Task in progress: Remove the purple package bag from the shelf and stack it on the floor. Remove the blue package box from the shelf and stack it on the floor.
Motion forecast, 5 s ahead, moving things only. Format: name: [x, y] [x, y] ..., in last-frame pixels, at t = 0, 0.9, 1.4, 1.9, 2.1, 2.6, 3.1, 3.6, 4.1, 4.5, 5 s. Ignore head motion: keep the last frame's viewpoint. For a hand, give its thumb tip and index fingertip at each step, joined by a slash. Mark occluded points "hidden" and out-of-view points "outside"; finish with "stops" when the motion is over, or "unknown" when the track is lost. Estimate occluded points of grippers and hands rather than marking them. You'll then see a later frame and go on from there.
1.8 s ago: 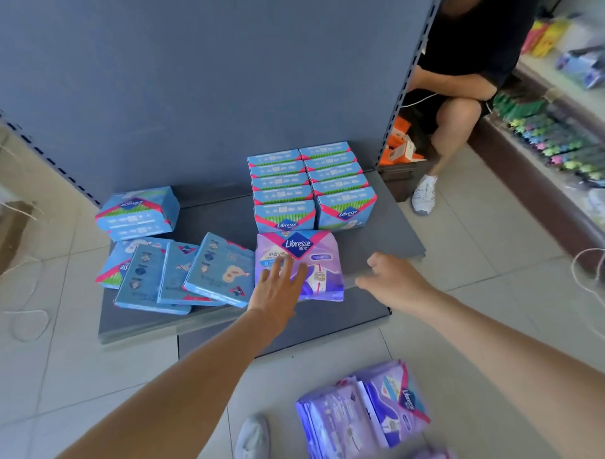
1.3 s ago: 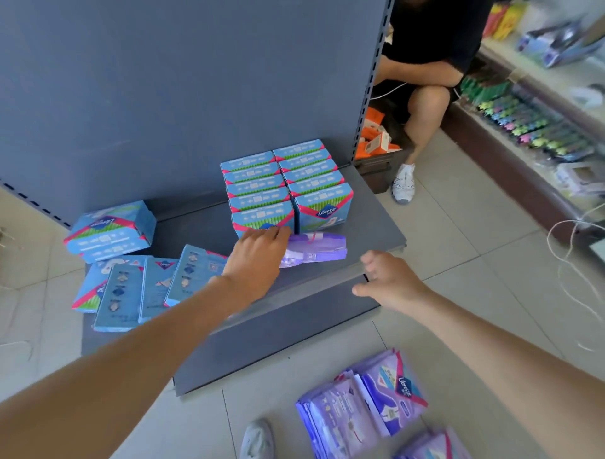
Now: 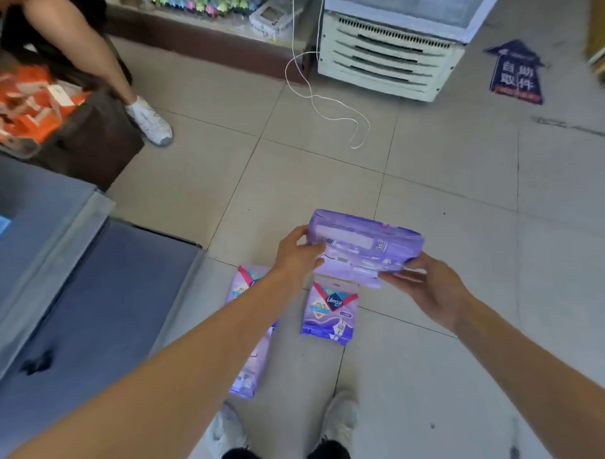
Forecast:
purple Libresse bag: [364, 246] [347, 307] [338, 307] [337, 307] [336, 305] [331, 306] stops
left hand: [322, 248]/[321, 238] [330, 307]/[323, 297] [323, 303]/[314, 296] [319, 304]/[311, 294] [314, 300]/[310, 287] [189, 272]/[193, 263] outside outside outside outside outside
right hand: [401, 272]/[393, 259] [359, 312]/[356, 302] [341, 308]/[346, 302] [348, 313]/[354, 309] [353, 309]/[358, 295] [246, 235]/[256, 238] outside outside outside outside outside

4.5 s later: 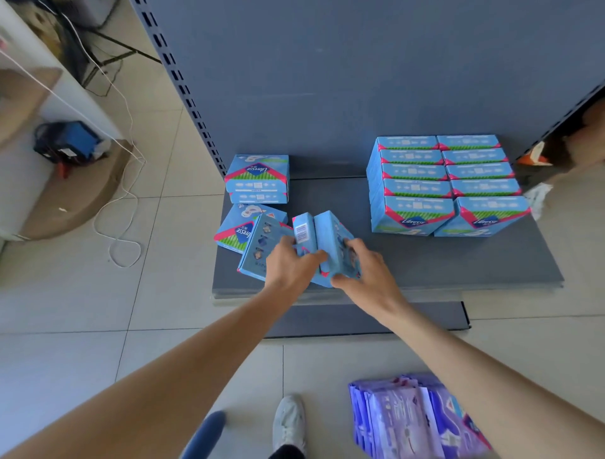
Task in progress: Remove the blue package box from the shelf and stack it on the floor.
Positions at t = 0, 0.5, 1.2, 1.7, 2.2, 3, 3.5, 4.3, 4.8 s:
blue Libresse box: [337, 246] [390, 254] [481, 297] hidden hidden hidden hidden hidden hidden
blue Libresse box: [305, 237] [360, 252] [425, 282] [538, 434] outside outside outside outside outside
left hand: [324, 252]/[311, 247] [322, 271]/[352, 250] [413, 284]/[400, 285] [554, 444]/[534, 424] outside outside outside outside/[549, 456] [267, 284]/[266, 273]
right hand: [330, 276]/[334, 251] [350, 253]/[372, 248] [466, 300]/[459, 286] outside outside outside outside outside [358, 300]/[356, 276]

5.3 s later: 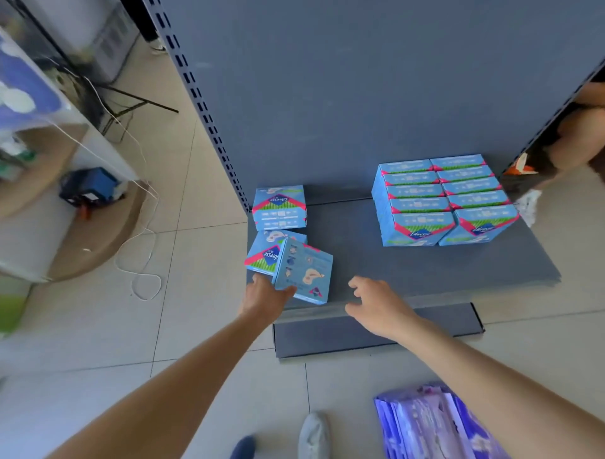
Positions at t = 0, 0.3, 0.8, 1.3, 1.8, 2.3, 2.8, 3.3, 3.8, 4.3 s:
blue Libresse box: [304, 271] [312, 268] [335, 251] [356, 273] [357, 270] [338, 269] [330, 260] [436, 280] outside outside
blue Libresse box: [268, 251] [268, 251] [268, 251] [281, 251] [288, 252] [307, 252] [308, 242] [393, 269] hidden hidden
left hand: [292, 286]/[272, 276] [302, 279]/[294, 278] [326, 269]/[311, 270] [301, 272]/[258, 250] [300, 278]/[264, 261] [293, 250]/[289, 266] [315, 247]/[314, 257] [424, 275]/[405, 279] outside outside
right hand: [352, 303]/[352, 290] [348, 301]/[348, 282] [348, 270]/[355, 262] [366, 281]/[368, 276] [364, 275]/[371, 267] [352, 267]/[358, 266] [346, 250]/[347, 251] [438, 285]/[445, 280] outside outside

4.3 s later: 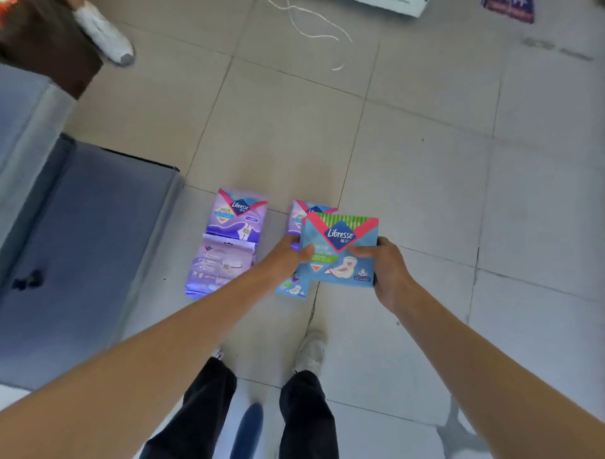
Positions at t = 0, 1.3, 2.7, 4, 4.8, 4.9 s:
blue Libresse box: [338, 249] [284, 317] hidden hidden [284, 322] [284, 322]
left hand: [311, 248]/[309, 242] [277, 313]/[271, 315] outside outside outside outside
right hand: [343, 252]/[349, 241] [288, 320]/[291, 315] outside outside outside outside

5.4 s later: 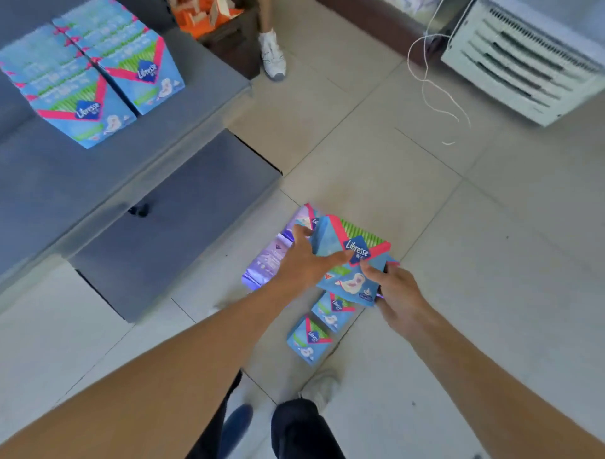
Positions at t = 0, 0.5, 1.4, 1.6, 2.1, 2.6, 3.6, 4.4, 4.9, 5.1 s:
stack of blue Libresse boxes: [351, 259] [341, 329] [338, 318] [334, 310] stops
blue Libresse box: [85, 109] [85, 109] [85, 109] [85, 109] [85, 109] [85, 109] [72, 106] [55, 124] [122, 104] [140, 97]
blue Libresse box: [57, 79] [57, 79] [57, 79] [57, 79] [57, 79] [57, 79] [57, 79] [57, 79] [57, 79] [73, 82]
left hand: [357, 253]/[317, 237] [355, 323]/[328, 312] [338, 305]/[323, 292] [343, 287]/[329, 273] [228, 69]/[225, 57] [69, 136]/[44, 79] [75, 115]/[44, 111] [58, 136]/[36, 133] [54, 109]/[45, 112] [70, 102]/[50, 104]
right hand: [359, 266]/[357, 266] [347, 335]/[348, 333] [341, 320]/[345, 318] [351, 307]/[362, 307] [282, 135]/[285, 125] [125, 92]/[127, 75] [98, 116]/[102, 100] [77, 137]/[84, 108] [151, 112]/[147, 98] [165, 105]/[163, 92]

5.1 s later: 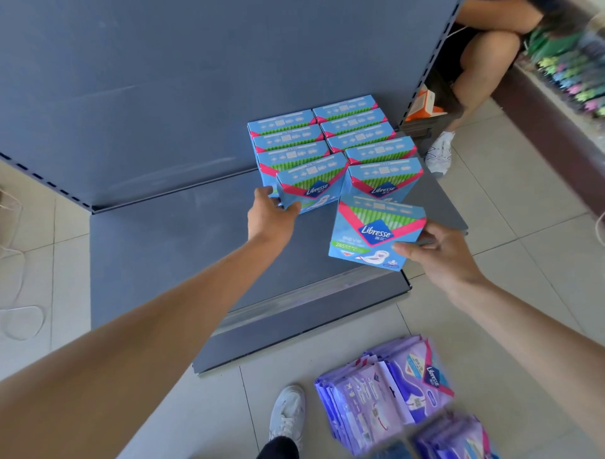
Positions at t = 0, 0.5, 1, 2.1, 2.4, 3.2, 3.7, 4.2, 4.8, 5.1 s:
blue Libresse box: [376, 233] [368, 239] [371, 270] outside outside outside outside hidden hidden hidden
blue Libresse box: [312, 183] [297, 200] [318, 252] outside outside hidden hidden hidden hidden hidden
left hand: [298, 199]/[275, 186] [271, 206]/[263, 200] [319, 244]/[318, 250] outside outside outside outside [450, 295]/[432, 277] [350, 200]/[326, 180] [368, 202]/[347, 178]
right hand: [393, 246]/[397, 231] [385, 252]/[389, 237] [393, 270]/[385, 262] outside outside outside outside [519, 324]/[554, 354] [428, 193]/[439, 191] [392, 191]/[416, 169]

